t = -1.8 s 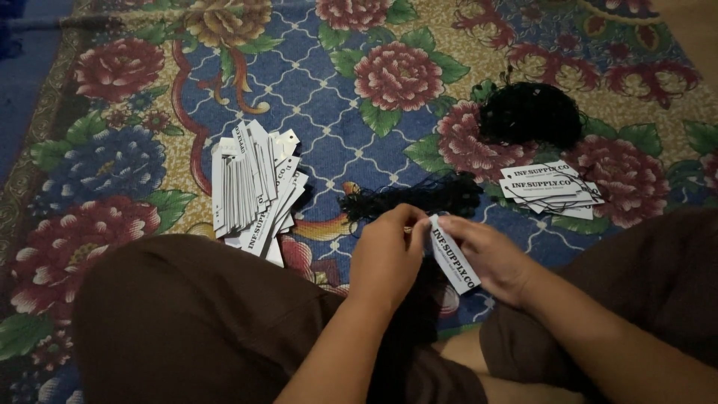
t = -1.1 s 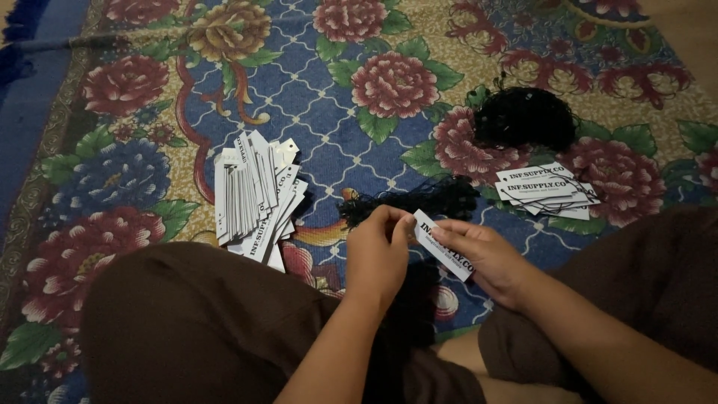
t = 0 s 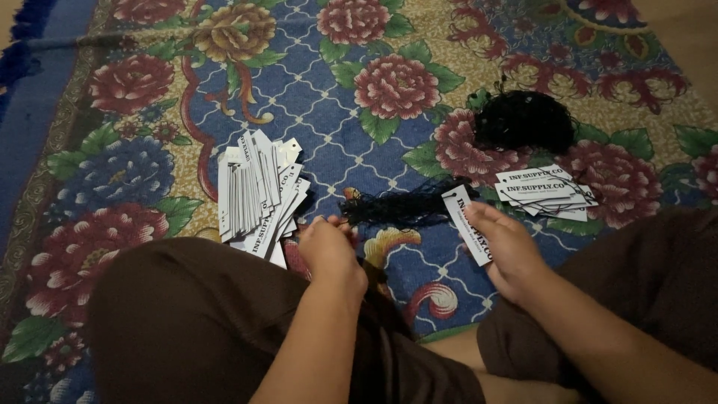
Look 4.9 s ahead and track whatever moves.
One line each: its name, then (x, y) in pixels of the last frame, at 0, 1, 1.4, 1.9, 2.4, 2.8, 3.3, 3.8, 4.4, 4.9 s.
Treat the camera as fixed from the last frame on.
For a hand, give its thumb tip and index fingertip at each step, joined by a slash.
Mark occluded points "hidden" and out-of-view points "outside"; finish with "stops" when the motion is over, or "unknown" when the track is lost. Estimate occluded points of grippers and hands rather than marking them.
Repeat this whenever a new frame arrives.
white INF.SUPPLY.CO hang tag: (469, 226) (481, 213) (449, 246) (445, 252) (424, 241) (409, 230) (402, 235) (412, 211) (431, 229) (422, 237)
thin black tag string: (404, 210) (477, 209) (431, 232) (409, 234) (398, 229) (388, 226) (400, 225) (412, 224) (448, 234) (434, 244)
left hand: (317, 220)/(333, 218) (407, 242)/(402, 249) (401, 206)/(400, 219) (422, 238)/(410, 240) (399, 226)/(391, 230) (382, 219)/(376, 224) (377, 221)/(372, 229) (375, 201)/(375, 206) (395, 211)/(393, 212) (396, 221)/(390, 225)
right hand: (470, 211)/(463, 208) (489, 192)/(476, 195) (447, 226)/(437, 228) (443, 237)/(442, 222) (440, 241)/(449, 208) (447, 231)/(456, 203) (436, 250)/(439, 217) (437, 252)/(434, 229) (443, 248)/(438, 227) (442, 235)/(438, 208)

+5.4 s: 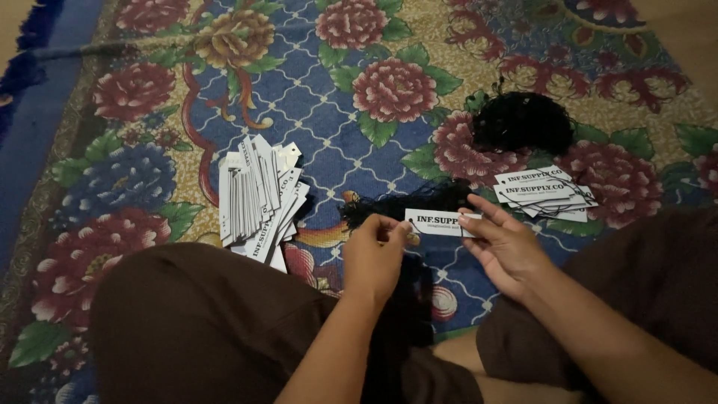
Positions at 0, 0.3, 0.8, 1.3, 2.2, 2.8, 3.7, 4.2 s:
white INF.SUPPLY.CO hang tag: (442, 223) (450, 220) (521, 182) (551, 189) (552, 195) stops
thin black tag string: (409, 227) (412, 220) (480, 192) hidden hidden hidden hidden hidden
thin black tag string: hidden hidden hidden hidden hidden (457, 225) (440, 229) (431, 229)
left hand: (406, 226)/(400, 234) (396, 221)/(392, 227) (387, 221)/(387, 228) (380, 222)/(380, 224) (394, 228)/(393, 227) (410, 242)/(409, 238) (423, 265)/(433, 225) (394, 246)/(403, 238)
right hand: (459, 222)/(470, 196) (464, 219)/(476, 196) (543, 184)/(564, 159) (570, 192)/(606, 169) (473, 215)/(466, 203) (465, 237)/(464, 222) (441, 252)/(447, 243) (450, 237)/(456, 232)

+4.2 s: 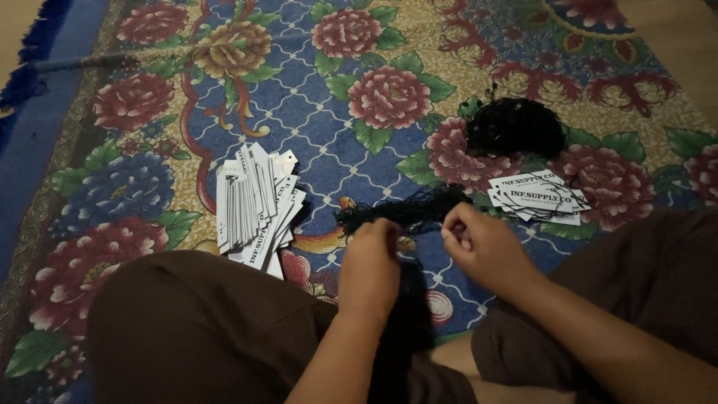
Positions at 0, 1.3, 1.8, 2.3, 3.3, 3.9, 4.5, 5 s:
thin black tag string: (424, 229) (406, 235) (419, 242) (423, 237) (429, 238) stops
left hand: (388, 246)/(397, 238) (404, 239)/(407, 236) (417, 246)/(411, 249) (410, 240)/(407, 239) (313, 210)/(281, 204) (321, 219)/(298, 211) (287, 225)/(282, 212) (291, 214)/(287, 208)
right hand: (443, 237)/(449, 232) (414, 240)/(408, 229) (427, 249)/(425, 243) (435, 242)/(434, 239) stops

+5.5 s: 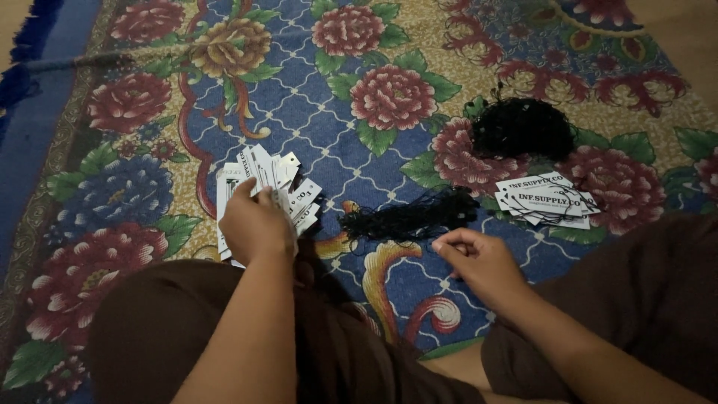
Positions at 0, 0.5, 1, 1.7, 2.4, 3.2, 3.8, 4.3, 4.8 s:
white INF.SUPPLY.CO hang tag: (280, 218) (324, 194) (445, 247) (443, 273) (420, 277) (442, 283) (436, 279) (418, 280) (421, 278)
thin black tag string: (433, 244) (431, 245) (465, 256) (453, 240) (435, 241) (427, 237) (423, 239) (430, 240) (415, 227)
left hand: (266, 191)/(257, 185) (295, 187)/(288, 186) (416, 260)/(415, 246) (448, 279)/(438, 284) (429, 252)/(432, 236) (427, 246)/(420, 241) (431, 248)/(422, 240) (424, 245)/(422, 246) (373, 207)/(386, 215)
right hand: (438, 251)/(435, 247) (435, 251)/(433, 246) (466, 243)/(454, 230) (453, 244)/(443, 236) (445, 248)/(438, 240) (440, 245)/(426, 241) (441, 247)/(429, 243) (441, 232)/(431, 250) (438, 246)/(433, 251)

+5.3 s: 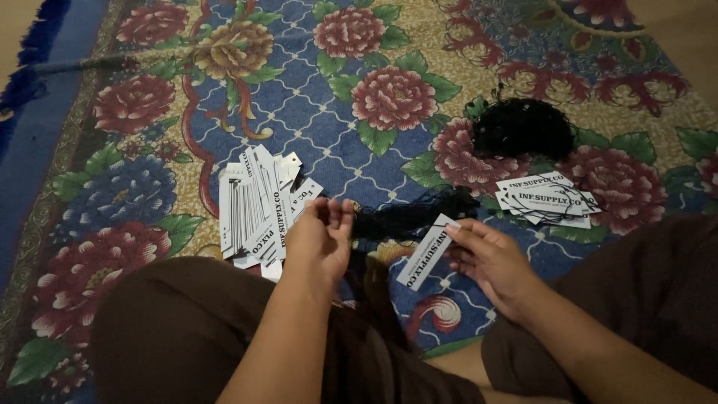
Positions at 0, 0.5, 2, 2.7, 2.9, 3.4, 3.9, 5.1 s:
white INF.SUPPLY.CO hang tag: (427, 252) (465, 255) (447, 275) (441, 283) (441, 286) (436, 261) (444, 250) (416, 239)
thin black tag string: (398, 222) (402, 221) (439, 256) (429, 243) (429, 249) (420, 236) (418, 238) (386, 227)
left hand: (307, 204)/(321, 203) (310, 204)/(320, 205) (422, 266)/(423, 256) (427, 254)/(425, 239) (429, 263)/(428, 245) (413, 240)/(413, 238) (414, 229)/(410, 233) (382, 224)/(380, 227)
right hand: (450, 230)/(447, 230) (463, 225)/(456, 219) (456, 229)/(445, 224) (444, 242)/(438, 235) (443, 247)/(437, 239) (453, 236)/(438, 220) (445, 214)/(423, 239) (437, 248)/(438, 244)

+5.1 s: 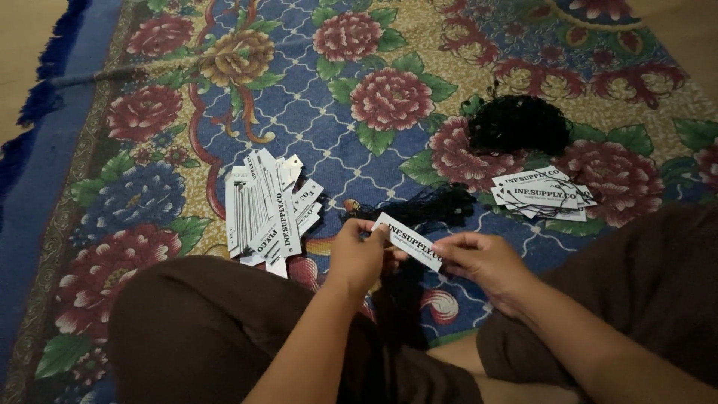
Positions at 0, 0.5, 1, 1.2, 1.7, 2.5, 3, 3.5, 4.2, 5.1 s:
white INF.SUPPLY.CO hang tag: (411, 241) (434, 229) (516, 187) (532, 186) (537, 192) stops
thin black tag string: (385, 230) (399, 231) (482, 192) (501, 195) hidden hidden hidden hidden hidden hidden
thin black tag string: hidden hidden hidden hidden hidden hidden (447, 232) (433, 236) (432, 236) (441, 223)
left hand: (380, 226)/(380, 230) (400, 233)/(397, 235) (383, 225)/(383, 223) (372, 220)/(373, 218) (387, 236)/(381, 228) (400, 268)/(405, 252) (401, 265)/(404, 251) (427, 266)/(435, 220) (410, 250)/(427, 233) (406, 238)/(408, 223)
right hand: (435, 249)/(436, 246) (458, 219)/(459, 216) (548, 187)/(534, 182) (567, 183)/(548, 183) (545, 187)/(536, 175) (450, 245)/(448, 231) (458, 238)/(446, 231) (438, 250)/(428, 243) (443, 239)/(437, 232) (468, 229)/(467, 210)

